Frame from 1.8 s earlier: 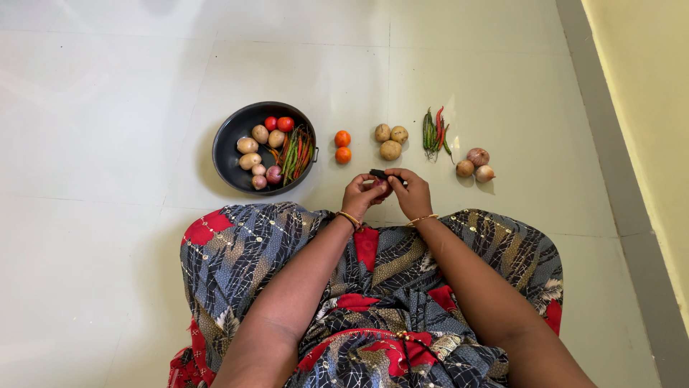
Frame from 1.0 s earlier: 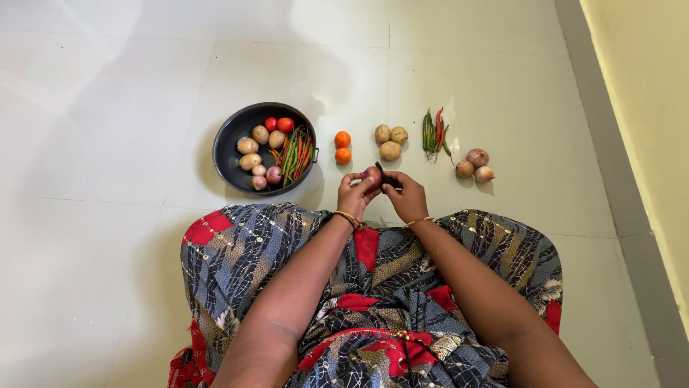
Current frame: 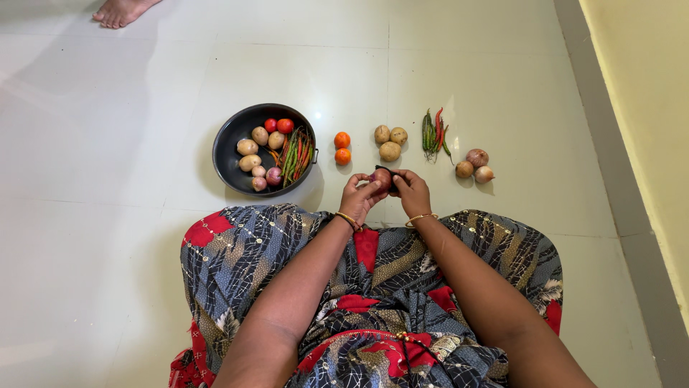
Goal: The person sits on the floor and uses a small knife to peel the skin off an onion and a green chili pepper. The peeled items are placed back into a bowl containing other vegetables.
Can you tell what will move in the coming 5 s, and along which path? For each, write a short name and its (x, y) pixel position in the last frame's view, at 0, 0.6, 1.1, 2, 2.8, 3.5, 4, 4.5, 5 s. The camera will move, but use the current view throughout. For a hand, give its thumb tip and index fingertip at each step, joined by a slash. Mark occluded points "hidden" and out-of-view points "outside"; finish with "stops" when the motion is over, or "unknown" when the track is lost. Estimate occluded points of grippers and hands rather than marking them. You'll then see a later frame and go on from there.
red onion: (380, 180) (368, 181) (384, 186) (376, 180) (454, 176) (469, 184) (461, 182) (447, 193) (447, 193)
small black scouring pad: (391, 176) (378, 176) (385, 174) (392, 181) hidden hidden hidden (406, 188) (398, 188)
left hand: (377, 182)/(369, 177) (373, 180)/(361, 178) (383, 189)/(376, 180) (381, 190)/(366, 177) (382, 189)/(382, 183) (385, 199)/(384, 198) (383, 197)/(381, 197) (343, 165)/(340, 162) (290, 170)/(283, 169)
right hand: (396, 176)/(391, 173) (382, 184)/(383, 176) (396, 175)/(392, 172) (378, 190)/(388, 171) (444, 177)/(455, 169) (464, 174)/(472, 174) (477, 171)/(478, 173) (410, 189)/(414, 178) (408, 184)/(404, 181)

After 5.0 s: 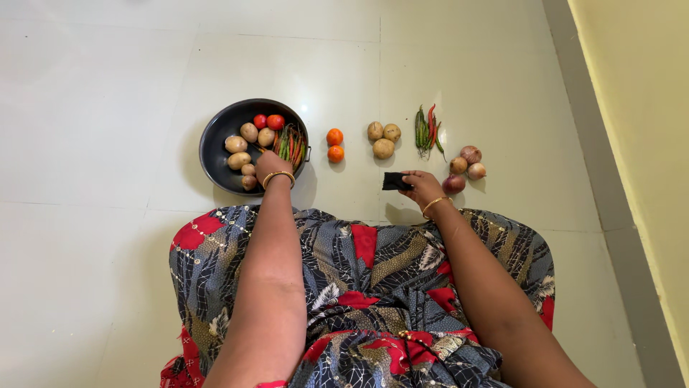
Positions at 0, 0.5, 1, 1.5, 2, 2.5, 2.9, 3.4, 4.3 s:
red onion: (454, 183) (454, 183) (461, 195) (465, 191) (474, 186) stops
small black scouring pad: (395, 181) (394, 183) (422, 212) (432, 205) (440, 198) (421, 174) (386, 190) (387, 188) (394, 172)
few green chili peppers: hidden hidden (273, 142) (280, 127) (299, 130) (355, 164) (381, 186) (382, 180) (391, 168)
left hand: (285, 162)/(278, 162) (286, 165)/(280, 164) (271, 155)/(270, 158) (281, 144)/(279, 143) (298, 142)/(296, 141) (346, 166)/(347, 162) (372, 192)/(374, 188) (374, 179)/(377, 158) (381, 187)/(386, 191)
right hand: (405, 177)/(401, 174) (402, 181)/(399, 177) (429, 198)/(431, 200) (441, 195)/(443, 195) (451, 183)/(459, 181) (430, 171)/(426, 165) (389, 190)/(383, 182) (379, 188)/(380, 181) (393, 168)/(393, 165)

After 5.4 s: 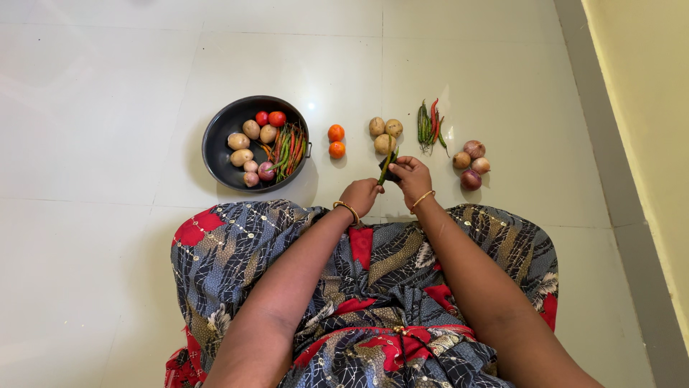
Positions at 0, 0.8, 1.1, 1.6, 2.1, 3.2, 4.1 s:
small black scouring pad: (390, 168) (390, 159) (381, 167) (383, 160) (397, 155) (396, 158) (382, 164)
few green chili peppers: (386, 164) (383, 170) (371, 156) (378, 162) (390, 170) (388, 171) (379, 159)
right hand: (393, 166)/(397, 161) (388, 166)/(389, 159) (375, 175)/(375, 163) (384, 169)/(383, 160) (401, 158)/(397, 153) (397, 161)/(401, 158) (381, 172)/(386, 170)

